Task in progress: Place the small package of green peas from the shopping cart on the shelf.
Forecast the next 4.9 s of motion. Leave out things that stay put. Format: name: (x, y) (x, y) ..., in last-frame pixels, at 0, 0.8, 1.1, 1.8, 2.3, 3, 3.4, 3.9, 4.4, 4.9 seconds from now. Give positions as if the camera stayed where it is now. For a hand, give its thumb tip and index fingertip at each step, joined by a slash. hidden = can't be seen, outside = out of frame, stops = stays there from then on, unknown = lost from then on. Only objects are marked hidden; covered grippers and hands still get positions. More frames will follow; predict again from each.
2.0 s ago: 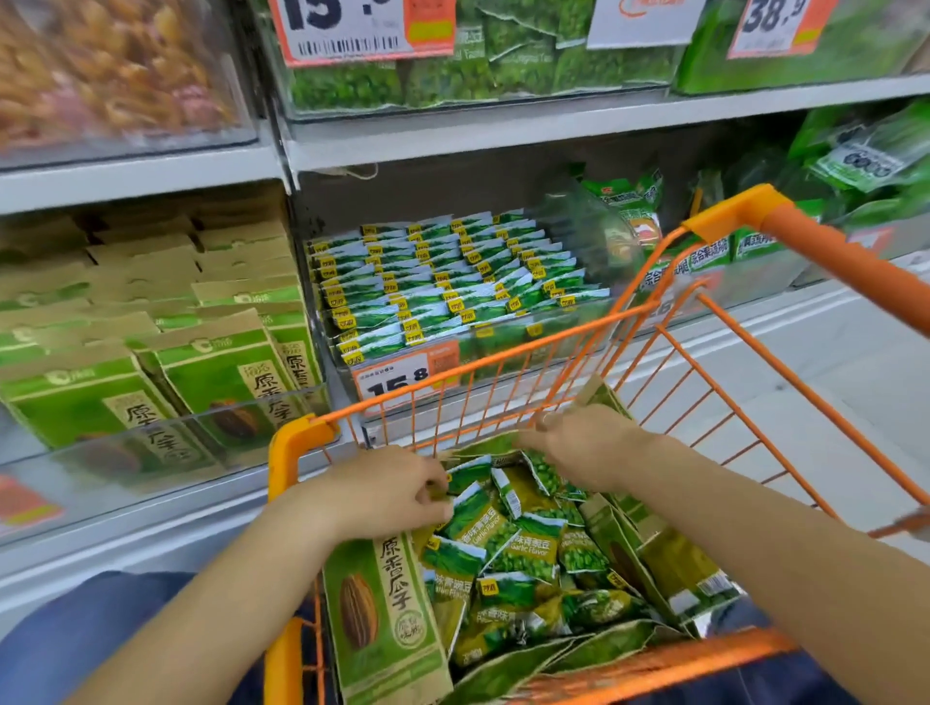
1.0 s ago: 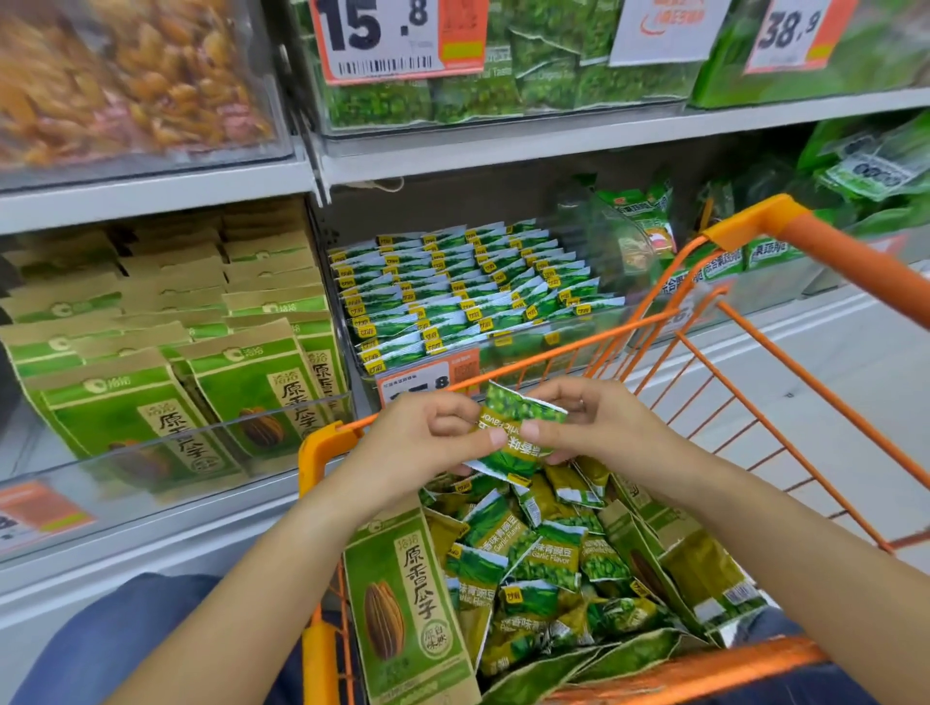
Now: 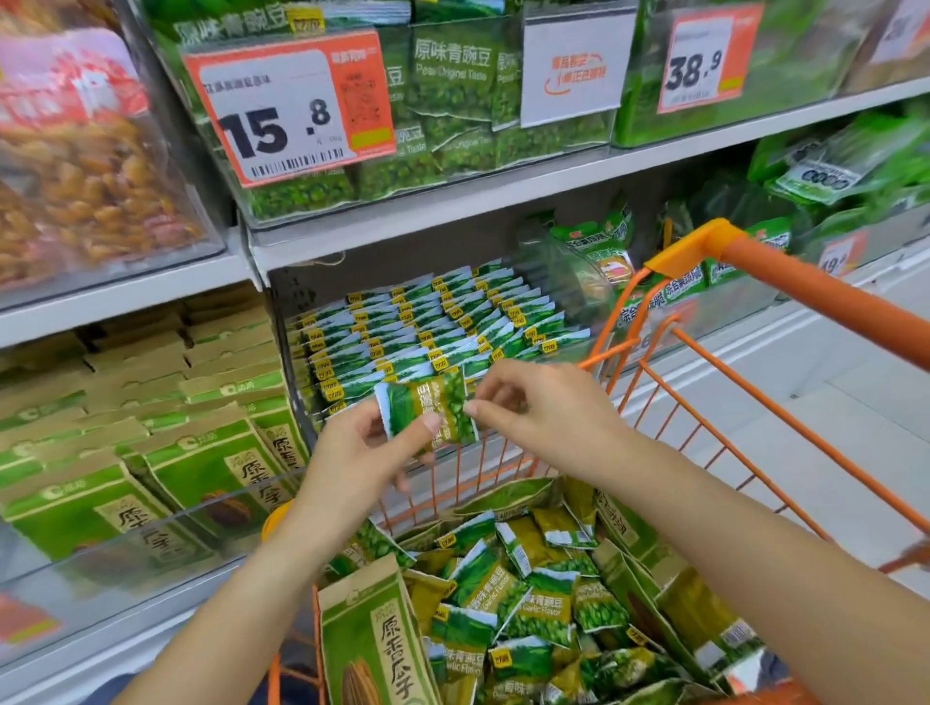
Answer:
small green pea packet: (429, 408) (577, 323) (582, 330) (578, 337) (577, 334) hidden hidden hidden (553, 340) (553, 340)
left hand: (439, 415)/(434, 418) (566, 325)/(549, 305) (570, 341)/(558, 327) (566, 353)/(568, 358) (559, 345)/(557, 350) (443, 416)/(453, 390) (449, 399)/(449, 377) (450, 396)/(452, 375) (439, 417)/(449, 409) (440, 526)/(439, 498)
right hand: (462, 400)/(479, 401) (519, 412)/(519, 369) (521, 408)/(520, 367) (517, 409)/(519, 373) (516, 408)/(519, 370) (566, 318)/(539, 304) (557, 330)/(560, 337) (559, 341)/(567, 340) (484, 438)/(485, 439) (480, 554)/(519, 563)

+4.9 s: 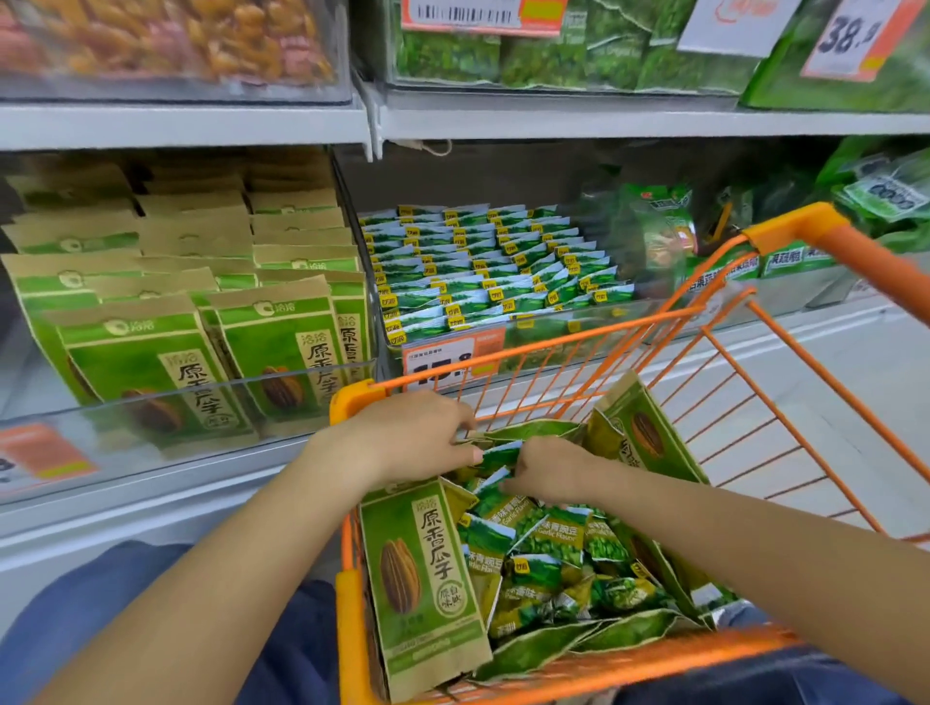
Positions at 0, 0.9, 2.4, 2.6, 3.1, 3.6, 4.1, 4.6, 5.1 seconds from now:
small green pea packet: (503, 503) (532, 395) (375, 201) (379, 201) stops
green and tan sunflower seed bag: (423, 584) (423, 584) (423, 584) (423, 584) (423, 584) (418, 581) (471, 436) outside (41, 369)
left hand: (484, 447)/(478, 423) (538, 403)/(529, 389) (373, 258)/(371, 254) (371, 259)/(371, 254) (465, 378)/(467, 367) (448, 375)/(468, 371) (347, 345)/(362, 311) outside (96, 396)/(51, 332)
right hand: (498, 484)/(538, 497) (554, 408)/(544, 400) (392, 200)/(393, 203) (394, 190)/(406, 204) (478, 347)/(490, 370) (410, 560)/(445, 542) (471, 377)/(495, 393) (206, 328)/(202, 286) (269, 363)/(231, 286)

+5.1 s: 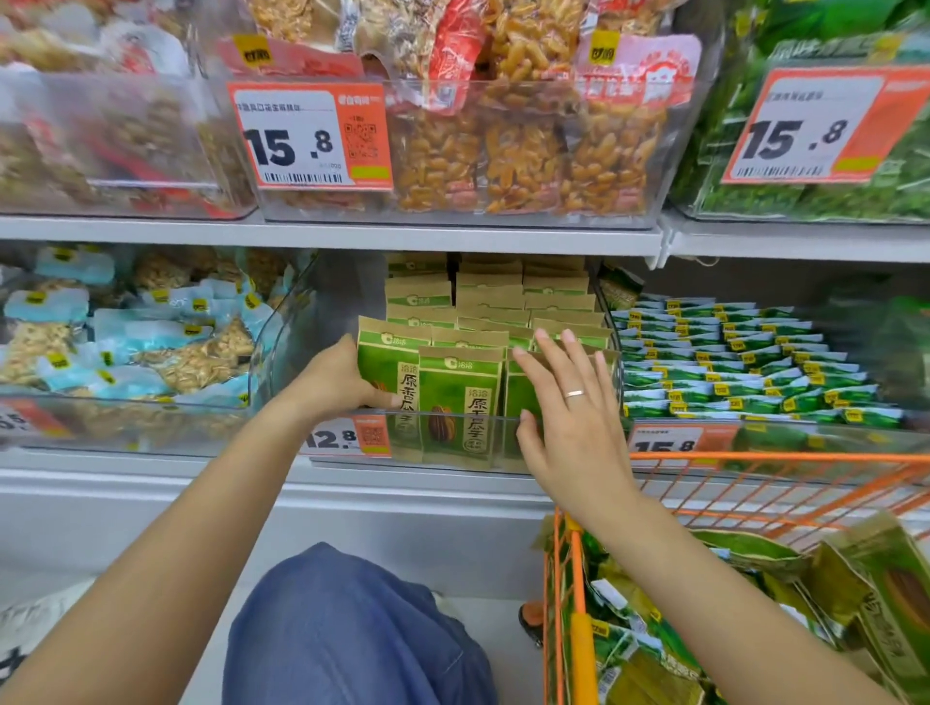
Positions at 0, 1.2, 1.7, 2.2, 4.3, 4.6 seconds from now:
left hand: (401, 404)/(383, 355) (421, 338)/(405, 346) (394, 267)/(408, 288) (395, 279)/(396, 288) unknown

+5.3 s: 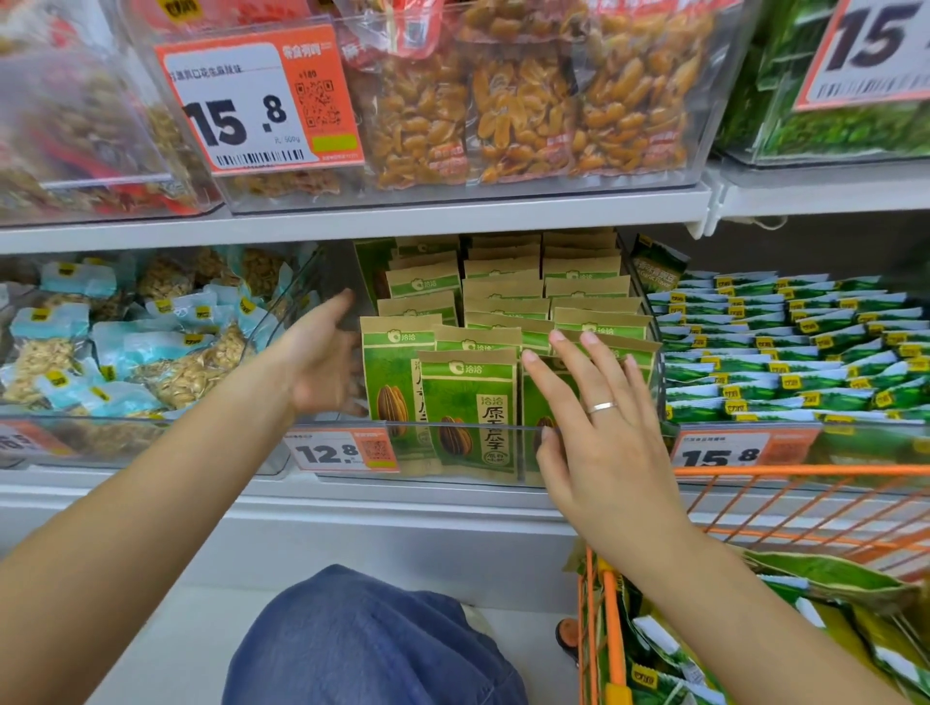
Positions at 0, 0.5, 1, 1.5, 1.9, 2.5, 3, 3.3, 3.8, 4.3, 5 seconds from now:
green and tan sunflower seed bag: (397, 384) (407, 377) (407, 369) (407, 369) (407, 369) (361, 352) (397, 380) stops
green and tan sunflower seed bag: (373, 266) (373, 266) (373, 266) (371, 246) (365, 297) hidden hidden hidden hidden hidden hidden
left hand: (354, 295)/(406, 340) (408, 423)/(417, 396) (406, 404)/(408, 392) (367, 262)/(365, 264) (359, 262)/(344, 273) (326, 345)/(315, 367) (350, 308)/(369, 343) (366, 267)/(416, 306) (337, 260)/(387, 297) (350, 289)/(328, 286) (398, 369)/(384, 353)
right hand: (557, 420)/(537, 348) (556, 425)/(537, 349) (558, 422)/(536, 351) (557, 423)/(536, 351) (555, 424)/(536, 351) (556, 432)/(534, 360) (557, 425)/(537, 354) (558, 422)/(536, 353) (557, 422)/(536, 353) (617, 397)/(614, 315) (635, 437)/(674, 360)

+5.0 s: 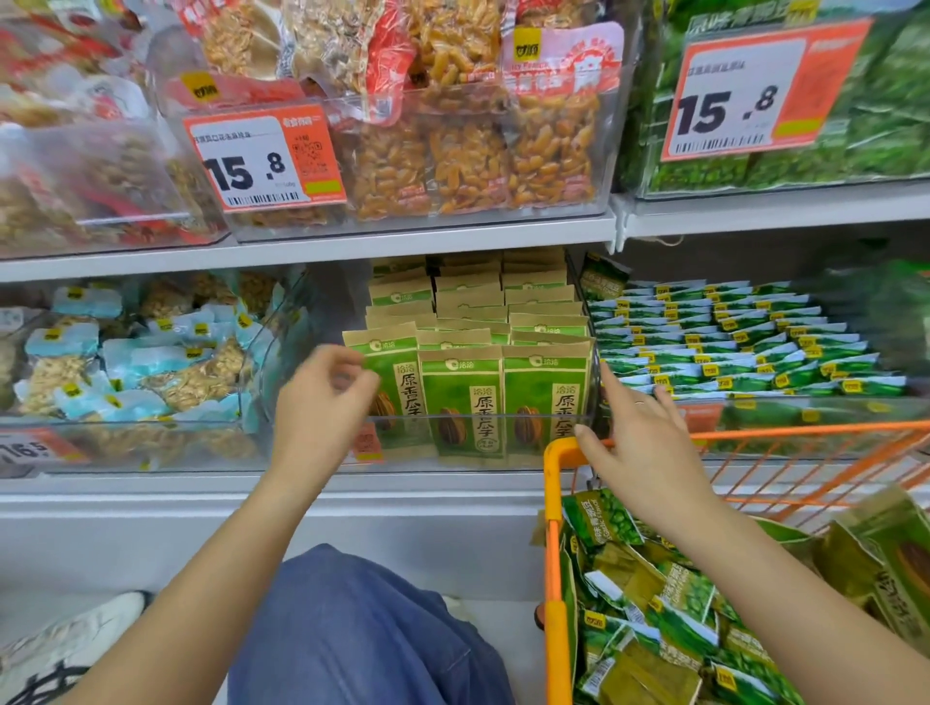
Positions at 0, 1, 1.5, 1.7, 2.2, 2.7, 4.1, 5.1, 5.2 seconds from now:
small green pea packet: (647, 677) (647, 677) (691, 587) (742, 515) (674, 308) (598, 266) stops
small green pea packet: hidden hidden hidden hidden (599, 515) (599, 515) (599, 515) (665, 399) (668, 394)
left hand: (378, 366)/(367, 355) (684, 542)/(694, 536) (759, 529)/(730, 512) (786, 522)/(736, 509) (603, 348)/(588, 323) (602, 347)/(598, 340) (647, 377)/(650, 363) (681, 422)/(678, 409) (680, 417)/(673, 420)
right hand: (576, 417)/(607, 352) (713, 701)/(639, 620) (695, 537)/(691, 553) (745, 473)/(749, 489) (681, 299)/(691, 303) (605, 258)/(613, 248) (682, 300)/(677, 297) (708, 422)/(712, 431) (704, 416)/(714, 429)

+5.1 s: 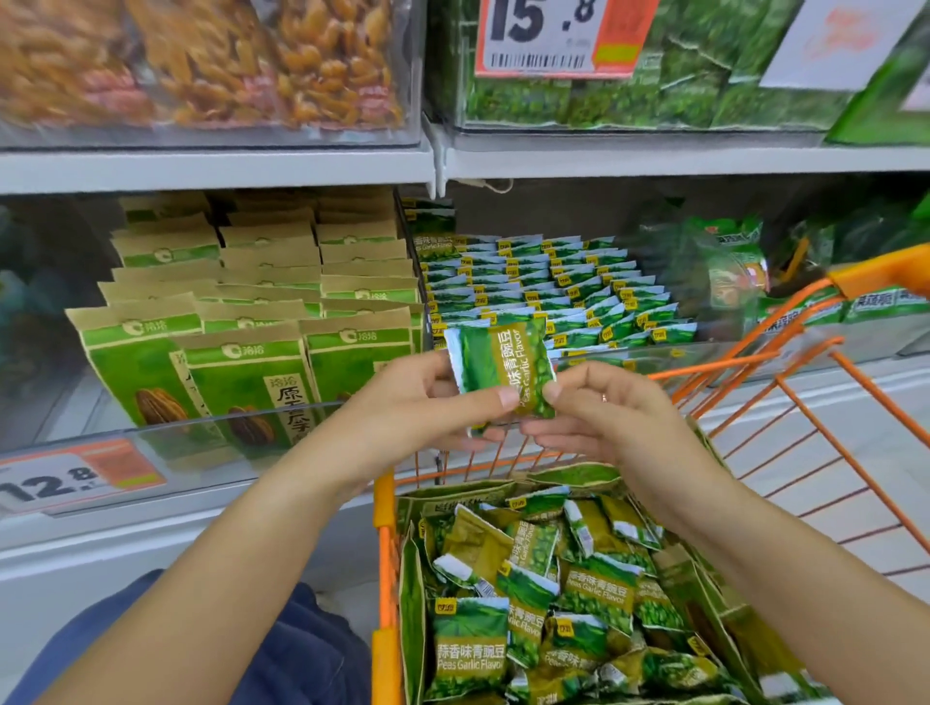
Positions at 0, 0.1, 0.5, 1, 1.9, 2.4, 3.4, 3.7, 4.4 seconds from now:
small green pea packet: (501, 368) (504, 362) (502, 371) (479, 265) (433, 241) (433, 241) (433, 241) (433, 241) hidden
small green pea packet: (472, 549) (472, 549) (472, 549) (472, 549) (472, 549) (461, 552) (509, 394) (495, 368) (450, 235)
left hand: (514, 398)/(513, 379) (513, 391)/(507, 394) (500, 400)/(489, 387) (423, 327)/(422, 295) (428, 322)/(434, 288) (474, 415)/(493, 396) (508, 432)/(507, 402) (476, 389)/(474, 372) (414, 343)/(419, 298)
right hand: (542, 391)/(546, 401) (539, 385)/(547, 398) (525, 376)/(524, 321) (478, 270)/(490, 263) (511, 258)/(509, 269) (444, 600)/(451, 483) (539, 391)/(539, 391) (511, 419)/(519, 341) (458, 229)/(470, 218)

